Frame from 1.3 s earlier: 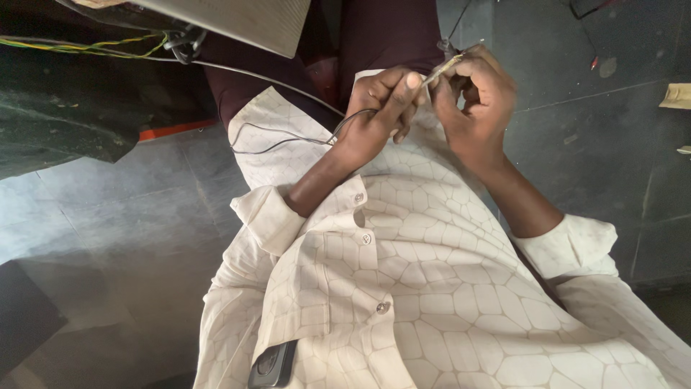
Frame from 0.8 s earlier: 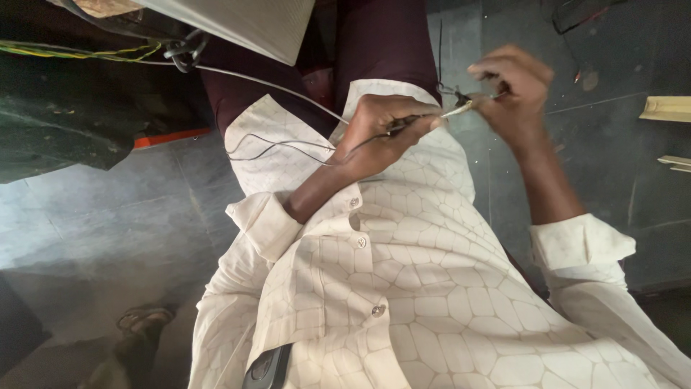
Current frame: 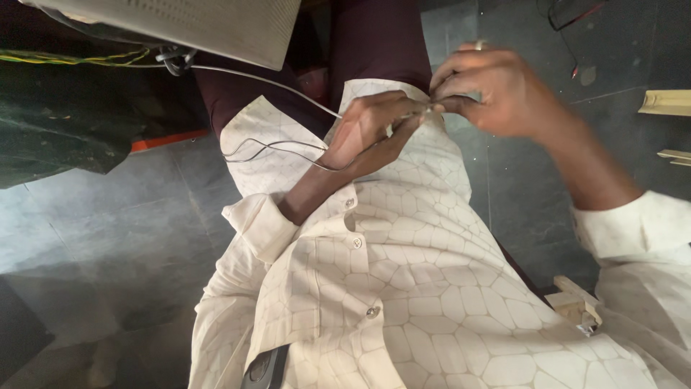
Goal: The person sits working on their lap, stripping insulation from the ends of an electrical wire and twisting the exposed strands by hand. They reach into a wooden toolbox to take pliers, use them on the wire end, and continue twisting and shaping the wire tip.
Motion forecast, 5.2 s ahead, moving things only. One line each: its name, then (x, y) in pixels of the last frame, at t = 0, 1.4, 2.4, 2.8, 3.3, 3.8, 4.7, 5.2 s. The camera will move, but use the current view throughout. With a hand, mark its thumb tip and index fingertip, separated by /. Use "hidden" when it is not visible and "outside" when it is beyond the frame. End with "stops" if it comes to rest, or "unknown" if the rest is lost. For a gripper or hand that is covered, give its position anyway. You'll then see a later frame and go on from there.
grey cable with thin black wires: (419, 111) (407, 86) (409, 80) (410, 83) (417, 93) (426, 110) (400, 82) (403, 78)
left hand: (421, 120)/(431, 108) (407, 88)/(405, 79) (403, 81)/(408, 76) (401, 83)/(395, 89) (407, 96)/(407, 102) (417, 113)/(423, 108) (392, 74)/(389, 96) (399, 74)/(393, 89)
right hand: (440, 108)/(437, 99) (416, 110)/(414, 96) (400, 106)/(397, 69) (401, 93)/(408, 98) (404, 96)/(410, 79) (428, 130)/(415, 91) (403, 126)/(397, 126) (447, 91)/(449, 79)

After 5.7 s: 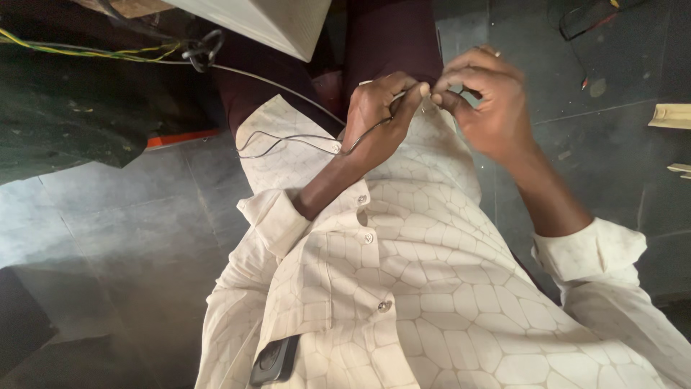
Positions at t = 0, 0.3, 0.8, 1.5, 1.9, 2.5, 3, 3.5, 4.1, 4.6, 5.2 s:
grey cable with thin black wires: (423, 92) (418, 87) (414, 75) (421, 83) (425, 98) (434, 93) (434, 100) (449, 140) (439, 114) (431, 101) (416, 70)
crumpled scrap of clear tape: hidden hidden hidden hidden hidden hidden hidden (459, 130) (446, 91) (443, 109) hidden
left hand: (425, 88)/(419, 96) (415, 78)/(407, 93) (406, 68)/(410, 86) (411, 77)/(414, 99) (417, 87)/(408, 113) (415, 98)/(420, 91) (421, 102)/(426, 117) (446, 143)/(440, 148) (436, 124)/(433, 125) (427, 100)/(426, 102) (410, 76)/(412, 71)
right hand: (432, 96)/(438, 91) (422, 108)/(424, 104) (473, 52)/(487, 46) (421, 85)/(423, 79) (421, 102)/(435, 90) (435, 93)/(438, 90) (458, 94)/(447, 89) (455, 75)/(481, 46) (447, 117)/(450, 103) (451, 107)/(453, 107) (449, 87)/(452, 113)

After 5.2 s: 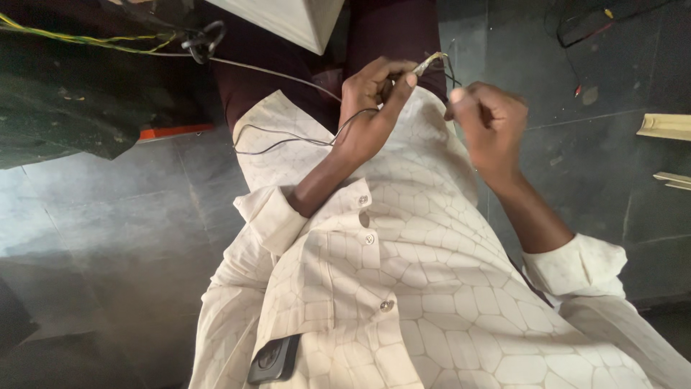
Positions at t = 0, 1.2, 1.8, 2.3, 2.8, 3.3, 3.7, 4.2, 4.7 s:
grey cable with thin black wires: (419, 70) (430, 78) (436, 84) (436, 96) (424, 77) (432, 83) (432, 80) (425, 88) (421, 93)
left hand: (412, 76)/(415, 71) (422, 91)/(428, 62) (429, 96)/(434, 92) (425, 97)/(431, 107) (411, 81)/(421, 92) (423, 87)/(426, 85) (414, 96)/(422, 77) (416, 102)/(414, 97) (409, 89)/(410, 93)
right hand: (451, 88)/(454, 114) (446, 96)/(444, 72) (440, 92)/(446, 89) (449, 98)/(454, 94) (429, 102)/(438, 90) (437, 89)/(439, 81) (436, 91)/(436, 87) (428, 103)/(426, 100) (429, 105)/(423, 102)

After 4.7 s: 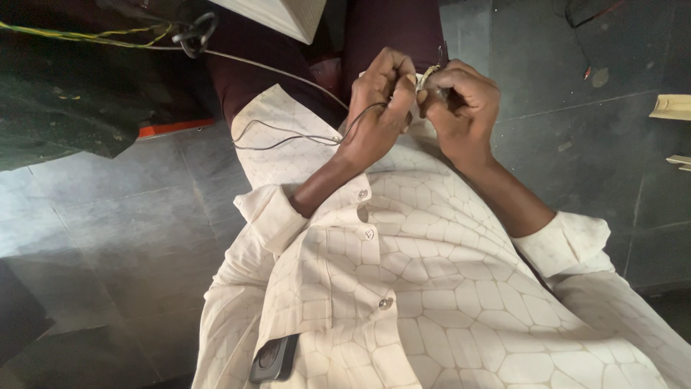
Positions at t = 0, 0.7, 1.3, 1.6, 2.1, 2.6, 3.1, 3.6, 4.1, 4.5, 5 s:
grey cable with thin black wires: (421, 81) (431, 74) (427, 73) (417, 68) (426, 72) (387, 54) (403, 62) (409, 70) (408, 71) (414, 71) (412, 81)
crumpled scrap of clear tape: hidden hidden (425, 85) (423, 76) (427, 82) (430, 87) (434, 93) (439, 89) (447, 84) (454, 80) (428, 95)
left hand: (409, 78)/(410, 82) (425, 82)/(426, 74) (412, 77)/(416, 69) (404, 69)/(410, 73) (421, 78)/(425, 70) (395, 76)/(399, 65) (393, 59)/(403, 60) (412, 86)/(410, 61) (408, 82)/(411, 63) (408, 80)/(414, 63) (411, 83)/(420, 71)
right hand: (430, 94)/(423, 91) (437, 81)/(438, 79) (440, 81)/(438, 82) (420, 79)/(430, 65) (429, 77)/(435, 78) (445, 96)/(450, 100) (450, 95)/(435, 82) (443, 93)/(437, 102) (456, 85)/(438, 102) (436, 84)/(441, 58) (420, 86)/(422, 74)

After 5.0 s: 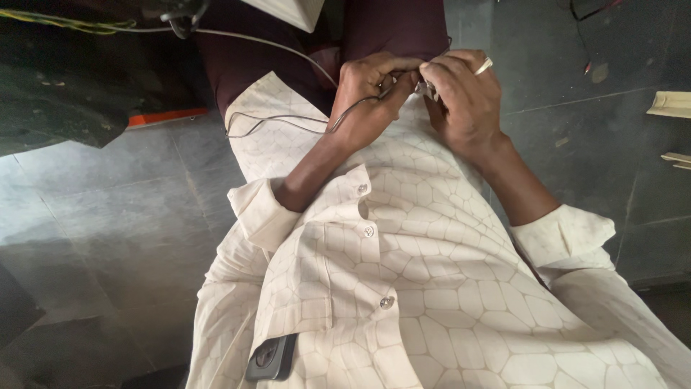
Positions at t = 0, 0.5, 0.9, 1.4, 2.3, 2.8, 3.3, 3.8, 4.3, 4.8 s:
grey cable with thin black wires: (412, 73) (420, 81) (423, 89) (417, 96) (400, 85) (408, 64) (406, 63) (396, 56) (404, 66) (414, 67)
crumpled scrap of clear tape: (429, 89) (467, 59) (477, 48) (442, 67) (511, 41) (478, 62) (449, 80) (423, 92) (427, 78) (450, 68)
left hand: (412, 76)/(421, 64) (419, 84)/(427, 74) (412, 95)/(415, 88) (403, 99)/(404, 94) (401, 86)/(390, 88) (406, 70)/(410, 62) (400, 72)/(404, 65) (401, 64)/(400, 56) (406, 75)/(401, 71) (409, 72)/(414, 65)
right hand: (421, 79)/(424, 66) (445, 76)/(455, 47) (453, 63)/(463, 48) (430, 91)/(437, 48) (485, 50)/(510, 28) (465, 60)/(466, 66) (462, 64)/(453, 61) (433, 93)/(441, 90) (445, 68)/(453, 60) (451, 36)/(465, 38)

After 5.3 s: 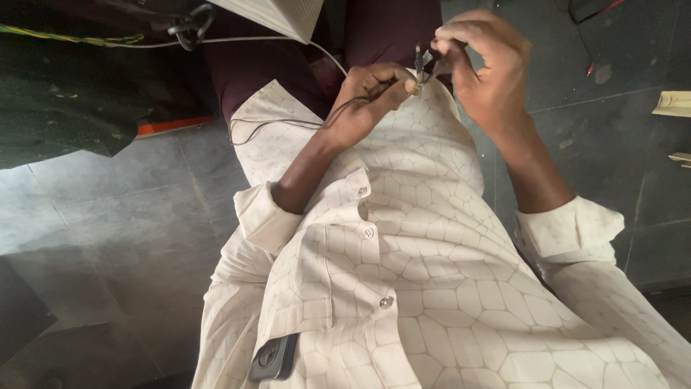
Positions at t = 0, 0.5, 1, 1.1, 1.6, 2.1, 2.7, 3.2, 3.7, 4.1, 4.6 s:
grey cable with thin black wires: (416, 84) (396, 64) (398, 60) (399, 62) (406, 66) (407, 69) (402, 74) (403, 70) (402, 65) (406, 68) (404, 72)
crumpled scrap of clear tape: (428, 58) (435, 83) (442, 107) (443, 111) (455, 87) (427, 105) (426, 98) (427, 129) (450, 128) (442, 111) hidden
left hand: (411, 86)/(416, 92) (388, 63)/(395, 81) (395, 59)/(406, 56) (396, 62)/(402, 48) (399, 66)/(403, 60) (404, 70)/(406, 64) (401, 79)/(406, 80) (400, 71)/(403, 68) (402, 70)/(399, 64) (405, 70)/(400, 65) (398, 76)/(396, 68)
right hand: (447, 39)/(442, 38) (419, 78)/(428, 51) (423, 86)/(431, 86) (427, 90)/(430, 104) (450, 64)/(447, 80) (417, 71)/(419, 66) (428, 67)/(426, 68) (422, 106)/(424, 92) (444, 94)/(439, 99) (435, 83)/(440, 73) (422, 91)/(421, 87)

